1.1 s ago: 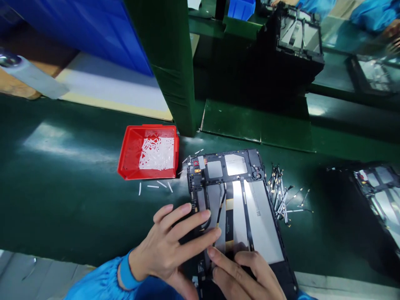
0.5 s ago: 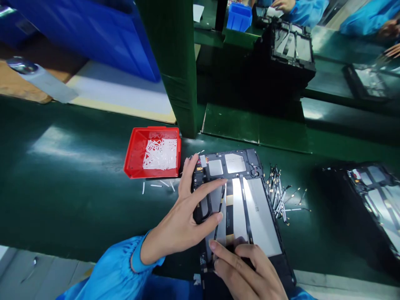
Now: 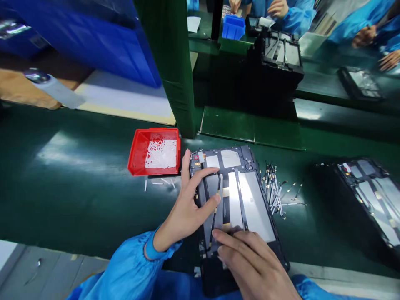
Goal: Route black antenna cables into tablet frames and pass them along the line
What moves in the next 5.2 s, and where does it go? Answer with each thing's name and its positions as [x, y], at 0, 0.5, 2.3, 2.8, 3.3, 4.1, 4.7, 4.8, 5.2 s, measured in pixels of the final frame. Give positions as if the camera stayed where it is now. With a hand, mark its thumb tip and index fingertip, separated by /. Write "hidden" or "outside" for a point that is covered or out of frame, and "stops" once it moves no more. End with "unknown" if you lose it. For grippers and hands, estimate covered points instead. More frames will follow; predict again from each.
black tablet frame with silver panels: [235, 214] [235, 214] [294, 147] hidden hidden [292, 43] stops
thin black antenna cable: hidden hidden hidden hidden hidden hidden [300, 204] [318, 203] [283, 253]
left hand: [217, 194]/[217, 171] [216, 192]/[213, 170] [172, 225]/[179, 198] unknown
right hand: [231, 258]/[220, 253] outside/[211, 235] [358, 166]/[345, 141] unknown

